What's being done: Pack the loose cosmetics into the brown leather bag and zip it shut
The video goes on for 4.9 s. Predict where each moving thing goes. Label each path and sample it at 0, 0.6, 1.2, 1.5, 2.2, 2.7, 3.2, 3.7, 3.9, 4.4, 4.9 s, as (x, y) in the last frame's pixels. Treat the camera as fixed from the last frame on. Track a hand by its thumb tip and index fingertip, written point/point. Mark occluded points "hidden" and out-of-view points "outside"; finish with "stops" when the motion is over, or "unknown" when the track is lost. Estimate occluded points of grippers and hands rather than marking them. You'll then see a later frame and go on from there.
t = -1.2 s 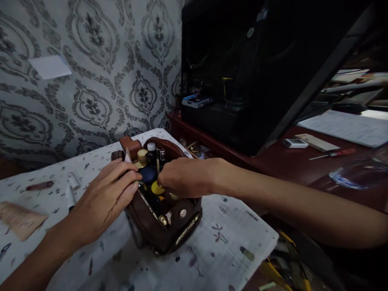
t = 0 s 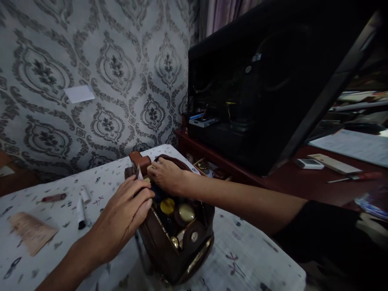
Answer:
peach cosmetic tube: (32, 231) (32, 231) (32, 231) (32, 231) (32, 231) (32, 231) (33, 233) (24, 244) (5, 275) (42, 279) (61, 264)
left hand: (149, 201)/(160, 197) (152, 199)/(162, 191) (157, 200)/(161, 189) (156, 200)/(162, 187) (90, 224)/(87, 204) (76, 231)/(79, 216) (34, 233)/(49, 215) (19, 249)/(0, 258) (21, 262)/(17, 253) outside/(36, 254) outside/(76, 250)
right hand: (156, 181)/(153, 179) (157, 183)/(154, 182) (171, 197)/(159, 189) (174, 195)/(159, 187) (181, 182)/(165, 179) outside outside outside outside outside (95, 280)/(80, 275)

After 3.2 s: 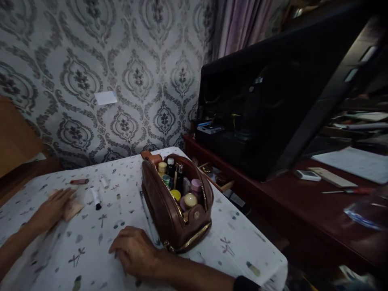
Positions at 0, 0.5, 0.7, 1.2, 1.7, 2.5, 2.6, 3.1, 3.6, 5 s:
peach cosmetic tube: (67, 205) (62, 212) (48, 233) (77, 236) (92, 227) (97, 260) (95, 260) (113, 246) (105, 248) (104, 253)
left hand: (69, 204)/(78, 193) (61, 213)/(48, 218) (62, 223)/(55, 218) (79, 246)/(75, 217) (91, 244)/(104, 218) (90, 270)/(94, 253) (91, 272)/(93, 255) (113, 256)/(110, 243) (100, 262)/(96, 261) (97, 259)/(95, 253)
right hand: (116, 254)/(107, 252) (118, 255)/(110, 258) (120, 253)/(111, 261) (121, 253)/(110, 262) (120, 239)/(109, 234) (107, 268)/(107, 243) (106, 271)/(106, 247) (122, 223)/(126, 234) (112, 250)/(113, 218) (113, 238)/(120, 243)

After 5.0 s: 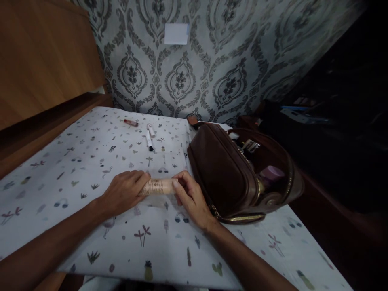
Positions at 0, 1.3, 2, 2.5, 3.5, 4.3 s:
peach cosmetic tube: (156, 187) (192, 180) (337, 145) (359, 143) (262, 149) (252, 158)
left hand: (147, 188)/(146, 183) (183, 151)/(186, 156) (275, 131)/(279, 96) (261, 154)/(250, 154) (253, 150)/(247, 152) (252, 149)/(241, 153)
right hand: (173, 180)/(173, 186) (204, 206)/(202, 193) outside/(363, 163) outside/(350, 151) (273, 154)/(264, 150) (260, 165)/(250, 165)

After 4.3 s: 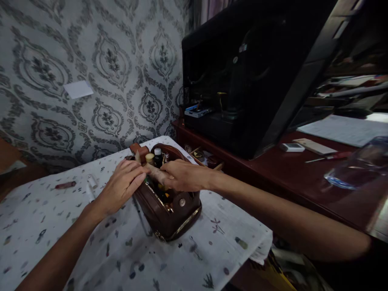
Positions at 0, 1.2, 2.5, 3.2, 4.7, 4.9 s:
peach cosmetic tube: (158, 175) (158, 175) (154, 167) (159, 176) (160, 178) (162, 177)
left hand: (145, 173)/(150, 174) (141, 155)/(141, 159) (143, 155)/(148, 156) (147, 152)/(148, 158) (149, 154)/(149, 162) (148, 153)/(152, 158)
right hand: (162, 178)/(161, 179) (174, 195)/(155, 174) (164, 186)/(148, 160) (168, 183)/(154, 171) (167, 179)/(164, 183) (169, 174)/(161, 176)

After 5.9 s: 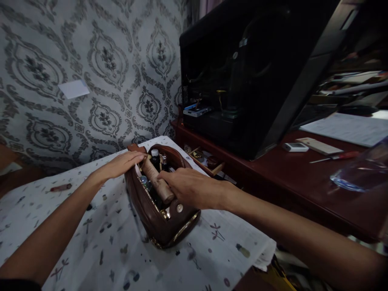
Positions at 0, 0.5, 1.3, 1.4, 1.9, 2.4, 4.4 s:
left hand: (144, 156)/(148, 157) (144, 156)/(150, 157) (143, 157)/(145, 159) (144, 157)/(144, 159) (144, 157)/(144, 161) (144, 156)/(141, 162) (112, 199)/(112, 185)
right hand: (174, 193)/(162, 184) (175, 194)/(162, 196) (163, 193)/(160, 199) (163, 194)/(160, 199) (164, 195)/(161, 200) (164, 194)/(162, 202) (137, 282)/(125, 290)

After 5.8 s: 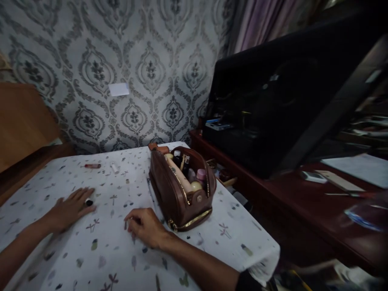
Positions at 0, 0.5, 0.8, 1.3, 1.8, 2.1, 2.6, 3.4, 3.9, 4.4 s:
white tube with black cap: (81, 205) (94, 207) (102, 209) (117, 211) (123, 217) (122, 219) (122, 219) (158, 192) (171, 202) (136, 214)
right hand: (130, 223)/(121, 224) (131, 227)/(121, 226) (131, 226)/(121, 226) (132, 221)/(125, 216) (129, 216)/(127, 215) (128, 217)/(124, 214) (128, 216)/(125, 214) (171, 188)/(166, 183) (190, 194)/(184, 194) (152, 207)/(152, 205)

